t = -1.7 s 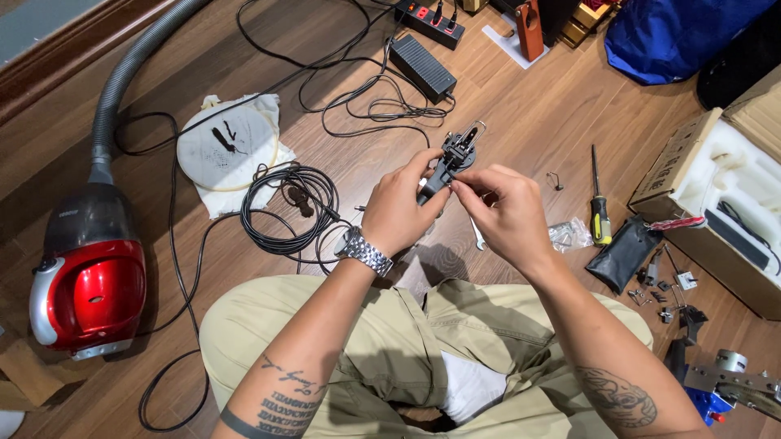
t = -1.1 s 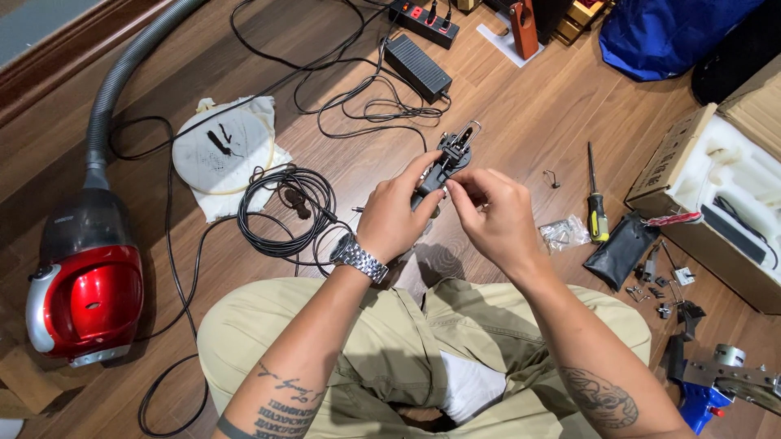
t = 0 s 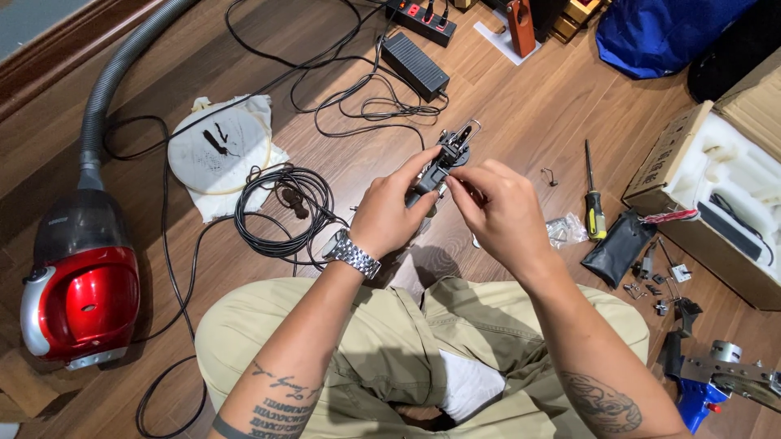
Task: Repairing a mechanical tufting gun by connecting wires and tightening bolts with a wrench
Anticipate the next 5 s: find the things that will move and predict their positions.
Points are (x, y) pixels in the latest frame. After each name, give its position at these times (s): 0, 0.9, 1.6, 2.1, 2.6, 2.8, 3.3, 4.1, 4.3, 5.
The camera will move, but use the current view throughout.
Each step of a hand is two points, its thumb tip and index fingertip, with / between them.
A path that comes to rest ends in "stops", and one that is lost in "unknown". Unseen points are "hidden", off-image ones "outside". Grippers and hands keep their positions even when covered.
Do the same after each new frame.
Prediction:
left hand: (431, 200)/(439, 146) (430, 199)/(438, 147) (430, 199)/(438, 146) (430, 199)/(438, 146) (429, 201)/(437, 150) (430, 200)/(438, 148) (432, 201)/(441, 155) (432, 167)/(433, 160) stops
right hand: (455, 183)/(451, 178) (462, 176)/(465, 181) (458, 174)/(465, 181) (459, 172)/(462, 177) (457, 172)/(462, 176) (459, 171)/(467, 174) (460, 162)/(467, 167) (465, 179)/(484, 130) (456, 182)/(481, 130) (452, 182)/(471, 130)

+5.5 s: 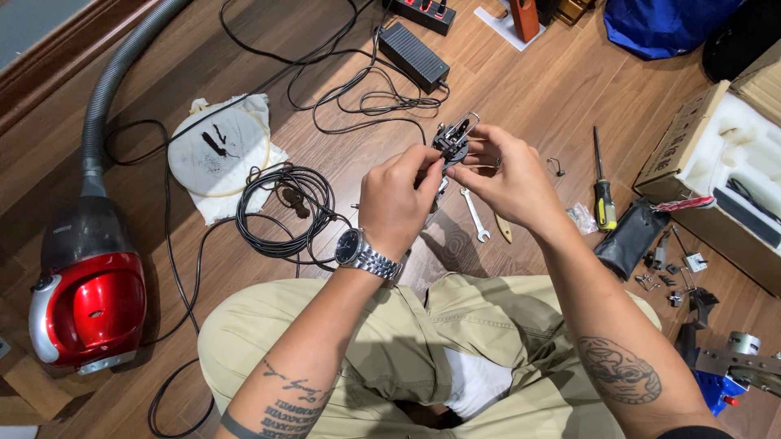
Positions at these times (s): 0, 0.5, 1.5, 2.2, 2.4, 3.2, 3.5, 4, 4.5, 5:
tufting gun with black side handle: (448, 156) (448, 159) (441, 171) (437, 177) (437, 177) (439, 180) (440, 179) (444, 169) (435, 159) (440, 167)
left hand: (435, 164)/(437, 160) (432, 160)/(435, 153) (430, 167)/(439, 153) (425, 166)/(430, 162) (425, 167)/(429, 162) (419, 173)/(442, 159) (423, 174)/(437, 159) (435, 173)/(431, 148) (454, 154)/(431, 131) (453, 175)/(423, 140)
right hand: (452, 174)/(469, 130) (451, 175)/(465, 137) (446, 159)/(439, 146) (440, 160)/(448, 157) (439, 160)/(452, 163) (439, 164)/(461, 175) (443, 165)/(456, 168) (467, 159)/(457, 145) (524, 211)/(525, 208) (529, 215)/(529, 211)

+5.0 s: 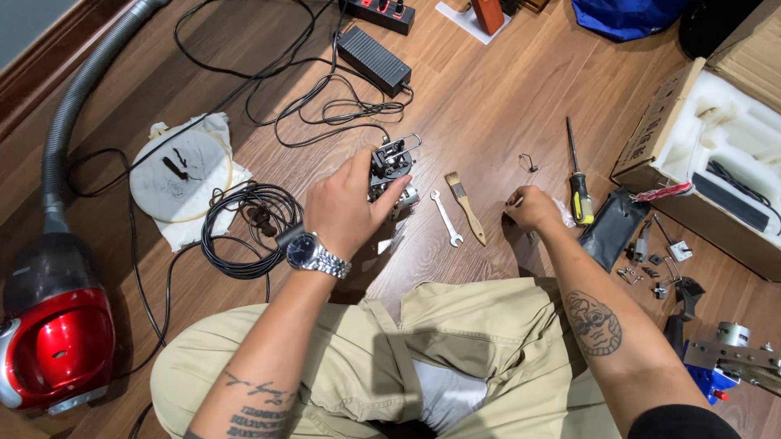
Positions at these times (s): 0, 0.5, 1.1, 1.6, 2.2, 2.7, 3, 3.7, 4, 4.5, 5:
tufting gun with black side handle: (393, 173) (389, 179) (386, 181) (389, 182) (390, 182) (389, 180) (387, 180) (385, 184) (383, 185) (383, 181) (386, 178)
silver open-end wrench: (445, 218) (445, 218) (441, 212) (433, 204) (416, 195) (411, 195) (408, 194) (404, 213) (393, 214) (399, 199) (404, 190)
left hand: (406, 181)/(374, 147) (399, 184)/(378, 142) (398, 190)/(384, 143) (399, 186)/(385, 143) (398, 175)/(386, 146) (391, 168)/(384, 144) (399, 173)/(383, 146) (403, 185)/(383, 147) stops
right hand: (510, 211)/(511, 207) (490, 206)/(497, 197) (439, 231)/(451, 223) (417, 210)/(409, 207) (418, 203)/(400, 220) (421, 192)/(406, 228) (417, 188)/(411, 230) (420, 193)/(413, 235) (414, 195)/(403, 238) (415, 196)/(407, 228) (409, 200)/(413, 206)

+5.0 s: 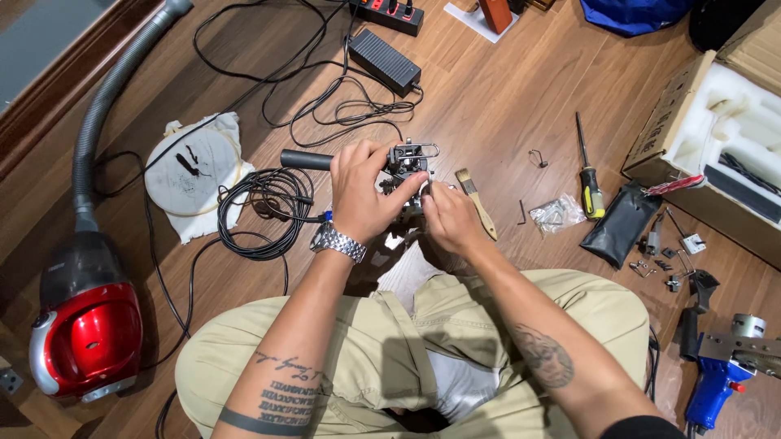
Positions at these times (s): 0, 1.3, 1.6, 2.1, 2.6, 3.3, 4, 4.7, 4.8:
silver open-end wrench: (431, 182) (445, 202) (438, 217) (438, 211) (444, 209) (443, 206) (442, 192) (448, 189) (454, 195)
right hand: (427, 196)/(430, 203) (447, 191)/(427, 201) (441, 195)/(421, 214) (438, 189)/(427, 210) (439, 184)/(432, 206) (437, 181)/(433, 206) (435, 175)/(433, 190) (449, 201)/(445, 216) (452, 183)/(439, 199)

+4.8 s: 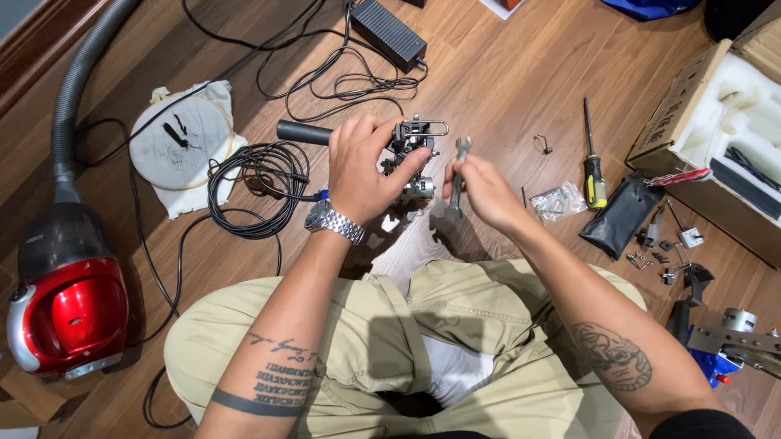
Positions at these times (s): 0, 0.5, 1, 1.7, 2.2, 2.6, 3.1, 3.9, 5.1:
silver open-end wrench: (459, 176) (461, 150) (462, 148) (460, 148) (465, 145) (463, 145) (462, 146) (460, 148) (458, 157)
right hand: (457, 162)/(443, 179) (433, 157)/(435, 157) (440, 146)/(436, 157) (442, 151)/(441, 162) (437, 158)/(437, 150) (437, 147)/(433, 154) (434, 156)/(434, 155) (435, 158)/(433, 153) (433, 177)/(432, 160)

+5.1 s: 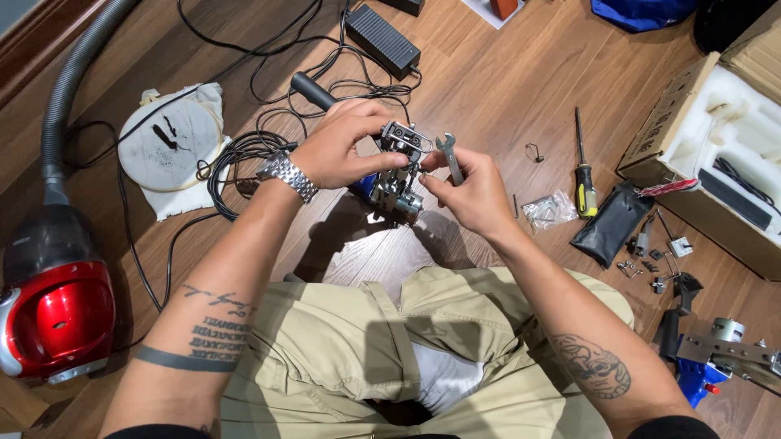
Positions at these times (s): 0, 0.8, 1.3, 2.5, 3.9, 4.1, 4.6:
tufting gun with black side handle: (397, 168) (396, 160) (397, 157) (397, 148) (384, 146) (385, 144) (380, 132)
silver open-end wrench: (453, 162) (450, 159) (452, 162) (433, 194) (447, 192) (451, 197) (451, 197)
small bent wire clip: (535, 152) (535, 152) (535, 152) (535, 152) (535, 152) (535, 152) (504, 137)
left hand: (405, 162)/(407, 131) (406, 210)/(372, 177) (398, 202)/(380, 183) (383, 195)/(383, 164) (374, 176)/(372, 159) (385, 175)/(371, 158) (384, 169)/(378, 152)
right hand: (427, 182)/(426, 165) (422, 173)/(428, 159) (427, 164)/(424, 163) (411, 180)/(414, 177) (444, 205)/(445, 195) (495, 164)/(495, 156) (506, 155)/(509, 149)

